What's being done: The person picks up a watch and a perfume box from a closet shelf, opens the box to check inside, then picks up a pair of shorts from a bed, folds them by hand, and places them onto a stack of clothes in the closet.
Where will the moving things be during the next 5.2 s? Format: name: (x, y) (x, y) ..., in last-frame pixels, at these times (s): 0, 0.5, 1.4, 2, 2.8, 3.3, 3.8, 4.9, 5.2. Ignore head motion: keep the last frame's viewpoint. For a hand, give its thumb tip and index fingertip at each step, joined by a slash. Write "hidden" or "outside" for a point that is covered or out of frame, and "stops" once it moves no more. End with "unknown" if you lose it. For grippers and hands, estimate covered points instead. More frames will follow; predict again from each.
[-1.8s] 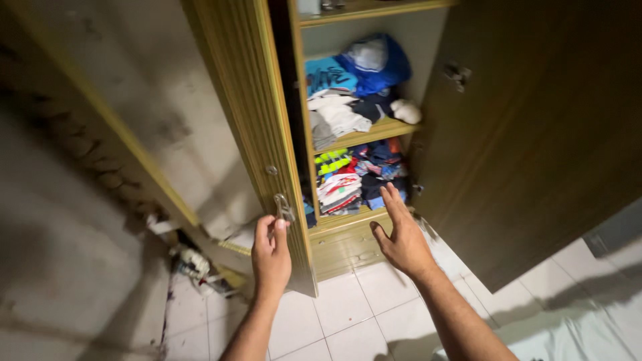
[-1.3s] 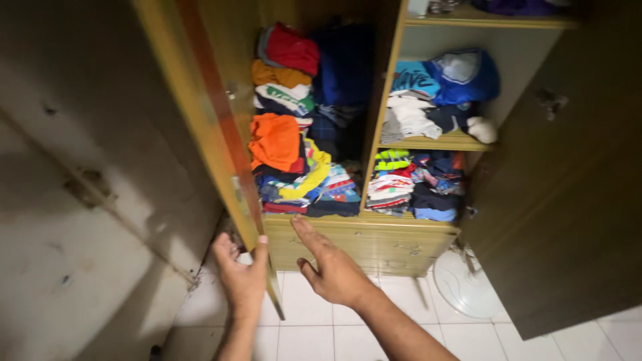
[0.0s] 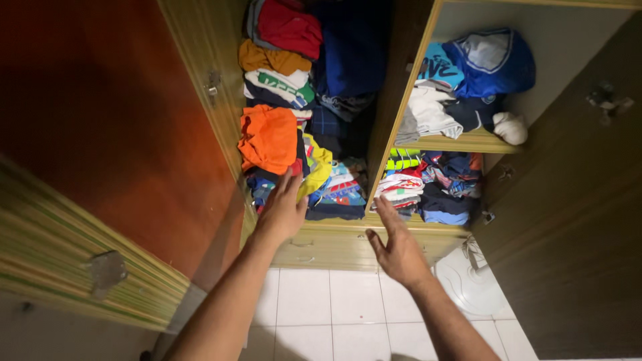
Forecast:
mirrored wooden closet door: (100, 170) (100, 170) (100, 170) (100, 170) (100, 170) (100, 170) (100, 170) (100, 170) (177, 153)
left hand: (305, 198)/(298, 172) (285, 134)/(276, 116) (290, 139)/(272, 121) (292, 142)/(270, 125) (291, 56)/(283, 32) (341, 112)/(341, 87) (340, 167)/(338, 147) (175, 208)/(172, 184) (198, 219)/(204, 198)
right hand: (368, 232)/(378, 197) (381, 190)/(392, 157) (373, 178)/(387, 150) (374, 179)/(384, 153) (378, 189)/(390, 165) (380, 190)/(393, 167) (384, 197)/(396, 172) (368, 226)/(385, 197) (355, 234)/(377, 206)

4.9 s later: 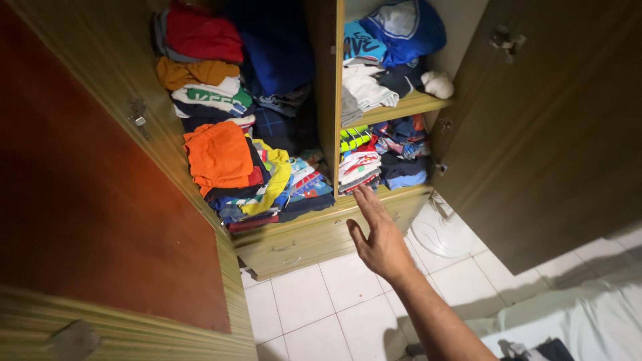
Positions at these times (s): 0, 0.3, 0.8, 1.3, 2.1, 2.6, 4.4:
mirrored wooden closet door: (100, 231) (114, 213) (110, 217) (144, 144) (197, 107) (204, 94) (365, 227)
left hand: (116, 296)/(99, 271) (148, 301)/(145, 276) (305, 315)/(315, 280) (381, 281)/(396, 245) (379, 238)/(396, 211) (341, 161)/(358, 129) (404, 163)/(405, 146)
right hand: (350, 223)/(357, 188) (340, 237)/(352, 200) (320, 272)/(331, 227) (325, 278)/(333, 245) (339, 251)/(338, 234) (374, 193)/(391, 166) outside

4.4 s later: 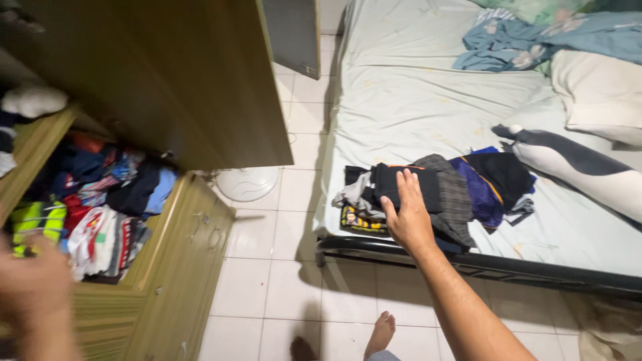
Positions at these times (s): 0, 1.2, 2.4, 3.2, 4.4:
dark gray plaid shorts: (448, 196) (448, 196) (440, 127) (526, 24) outside
left hand: (44, 245)/(16, 235) (383, 162)/(392, 148) (399, 165)/(400, 157) (434, 164)/(426, 137) (503, 6)/(504, 17)
right hand: (384, 199)/(401, 172) (424, 180)/(441, 170) (436, 158)/(437, 163) (552, 52)/(536, 53) (525, 112)/(496, 106)

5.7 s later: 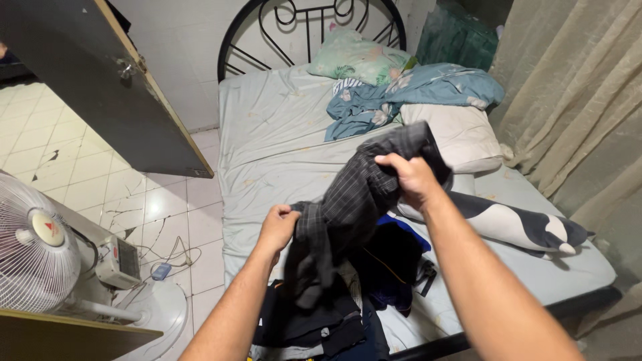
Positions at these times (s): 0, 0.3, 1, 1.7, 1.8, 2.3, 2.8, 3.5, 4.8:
dark gray plaid shorts: (353, 201) (372, 213) (328, 219) (323, 204) (335, 206) (374, 174) (349, 157) (368, 155) (404, 209)
left hand: (297, 213)/(291, 208) (320, 188)/(320, 142) (323, 175)/(320, 166) (321, 146)/(324, 114) (304, 151)/(304, 132) (285, 86)/(285, 86) (257, 69)/(257, 66) (240, 70)/(242, 68) (305, 223)/(305, 218)
right hand: (383, 160)/(376, 162) (367, 180)/(364, 175) (372, 196)/(367, 175) (352, 148)/(343, 141) (359, 142)/(358, 133) (409, 135)/(420, 117) (461, 129)/(464, 116) (515, 75)/(515, 64) (537, 97)/(531, 91)

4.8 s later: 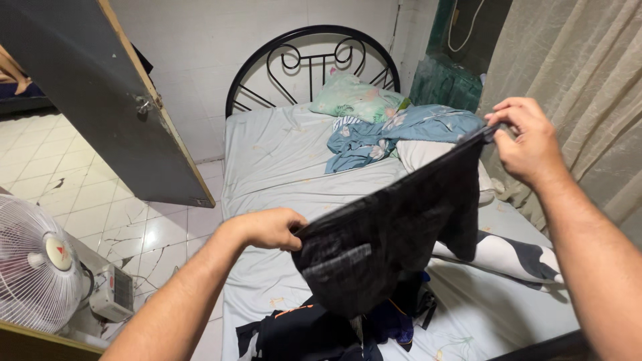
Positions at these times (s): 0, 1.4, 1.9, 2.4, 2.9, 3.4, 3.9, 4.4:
dark gray plaid shorts: (391, 233) (364, 205) (380, 209) (352, 202) (348, 222) (348, 240) (335, 249) (330, 252)
left hand: (298, 249)/(299, 244) (349, 85)/(354, 84) (367, 138)/(372, 133) (348, 131)/(349, 125) (351, 154)/(355, 146) (350, 184)/(356, 177) (343, 201)/(349, 198) (319, 204)/(327, 199)
right hand: (499, 130)/(493, 125) (406, 96)/(398, 91) (383, 124)/(378, 120) (408, 190)/(413, 188) (390, 183)/(400, 185) (393, 211)/(395, 204) (362, 211)/(364, 202) (378, 228)/(379, 221)

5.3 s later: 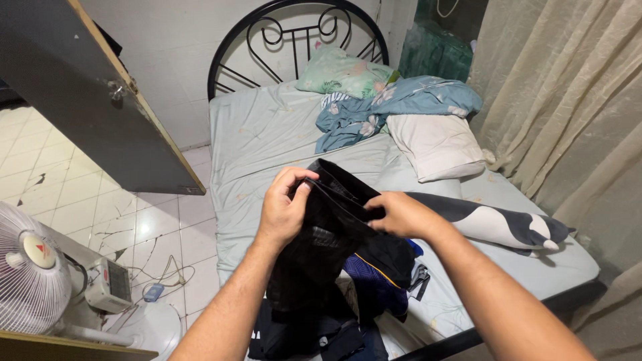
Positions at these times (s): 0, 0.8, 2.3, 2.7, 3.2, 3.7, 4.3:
dark gray plaid shorts: (321, 236) (351, 237) (375, 233) (358, 218) (346, 245) (344, 302) (366, 218)
left hand: (307, 184)/(314, 178) (303, 166)/(304, 160) (329, 205)/(336, 201) (322, 185)/(328, 182) (302, 255)/(312, 231) (303, 324)/(305, 322) (314, 214)/(317, 211)
right hand: (372, 227)/(368, 210) (386, 203)/(399, 200) (407, 170)/(396, 164) (404, 170)/(397, 166) (384, 256)/(380, 253) (385, 324)/(383, 322) (413, 233)/(409, 228)

